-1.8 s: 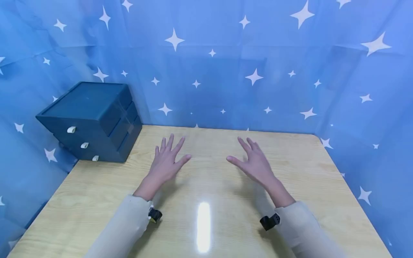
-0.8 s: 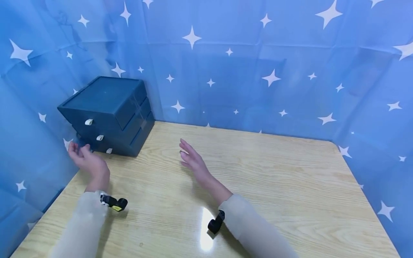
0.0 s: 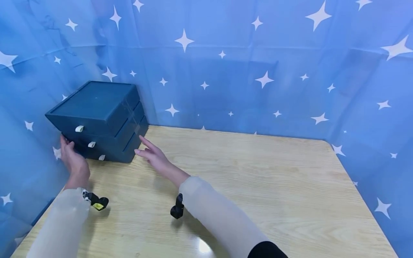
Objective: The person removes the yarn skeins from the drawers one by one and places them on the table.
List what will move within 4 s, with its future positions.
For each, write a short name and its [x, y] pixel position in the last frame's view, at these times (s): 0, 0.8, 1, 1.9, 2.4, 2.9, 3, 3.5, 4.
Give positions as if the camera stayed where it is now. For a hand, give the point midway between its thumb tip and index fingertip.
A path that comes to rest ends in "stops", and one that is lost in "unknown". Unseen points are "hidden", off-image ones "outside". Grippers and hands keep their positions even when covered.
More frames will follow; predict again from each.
dark teal three-drawer cabinet: [102, 119] [105, 121] [107, 121] [111, 126] [113, 126] [125, 129] [126, 130] [136, 132] [152, 131]
teal drawer with white pull tab: [81, 127] [94, 129] [96, 129] [105, 134] [108, 135] [121, 139] [122, 139] [133, 141] [151, 141]
teal drawer with white pull tab: [93, 143] [104, 145] [107, 146] [114, 150] [117, 151] [129, 155] [130, 155] [140, 156] [156, 158]
left hand: [70, 140] [68, 142] [70, 143] [83, 133] [87, 131] [99, 135] [101, 135] [113, 136] [132, 136]
right hand: [143, 143] [135, 136] [137, 136] [148, 130] [147, 125] [160, 130] [162, 130] [172, 134] [190, 136]

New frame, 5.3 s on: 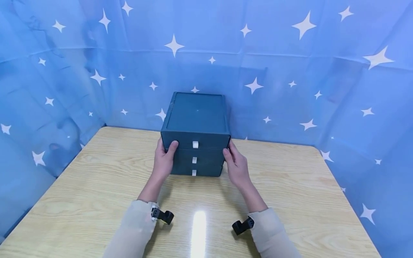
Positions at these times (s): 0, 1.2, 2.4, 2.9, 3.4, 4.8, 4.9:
dark teal three-drawer cabinet: [196, 133] [224, 133] stops
teal drawer with white pull tab: [196, 142] [224, 142] [224, 141] [224, 141] [224, 142] [224, 154] [224, 155]
teal drawer with white pull tab: [195, 158] [221, 158] [223, 157] [223, 157] [223, 157] hidden hidden
left hand: [178, 135] [203, 132] [230, 148] [231, 146] [229, 146] [225, 167] [225, 168]
right hand: [232, 143] [257, 144] [263, 122] stops

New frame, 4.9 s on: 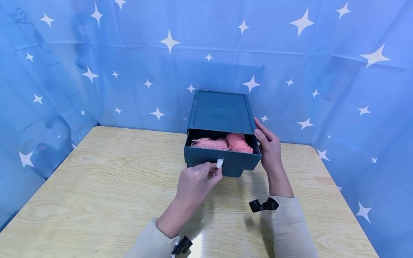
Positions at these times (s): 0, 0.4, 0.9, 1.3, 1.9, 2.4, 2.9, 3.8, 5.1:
teal drawer with white pull tab: [221, 155] [224, 162] [223, 166] stops
light pink yarn skein: [211, 145] [211, 145] [211, 145] [211, 145] [211, 145] [217, 161] [216, 156] [196, 130] [153, 121]
left hand: [223, 169] [224, 180] [225, 189] [222, 171] [222, 158] [223, 161] [223, 151] [191, 125] [148, 116]

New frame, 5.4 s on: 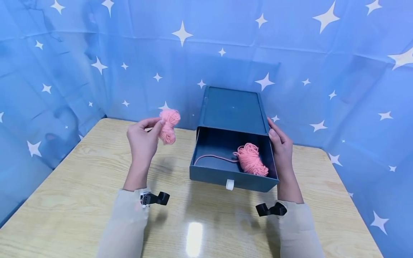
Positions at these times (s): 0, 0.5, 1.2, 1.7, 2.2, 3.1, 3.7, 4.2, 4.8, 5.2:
light pink yarn skein: [168, 126] [181, 136] [190, 149] [191, 153] stops
coral pink yarn skein: [252, 160] [252, 160] [252, 160] [252, 160] [252, 160] [252, 160] [252, 160] [253, 162] [239, 164] [235, 166]
left hand: [168, 119] [183, 131] [192, 142] [195, 146] [194, 149] [206, 130] [255, 156] [260, 163] [250, 162] [242, 167]

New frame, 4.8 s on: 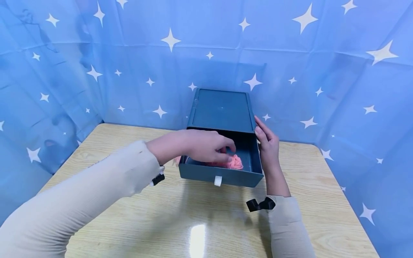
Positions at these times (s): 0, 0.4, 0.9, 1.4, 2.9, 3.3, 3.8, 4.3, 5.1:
coral pink yarn skein: [228, 161] [224, 163] [222, 163] [211, 144] [154, 139] [161, 145] [168, 150] stops
left hand: [237, 158] [229, 164] [224, 160] [211, 138] [155, 137] [164, 142] [171, 148] [169, 145] [198, 163]

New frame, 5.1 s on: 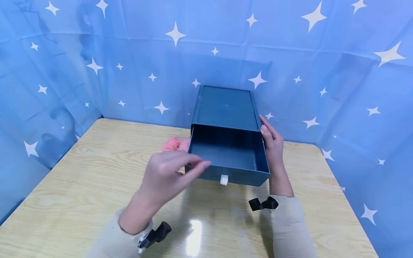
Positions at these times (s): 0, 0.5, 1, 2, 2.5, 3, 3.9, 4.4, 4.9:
teal drawer with white pull tab: [226, 163] [226, 163] [228, 163] [225, 148] [225, 140] stops
left hand: [206, 161] [231, 190] [233, 188] [228, 161] [229, 148] [228, 145] [224, 162] [222, 163] [221, 169]

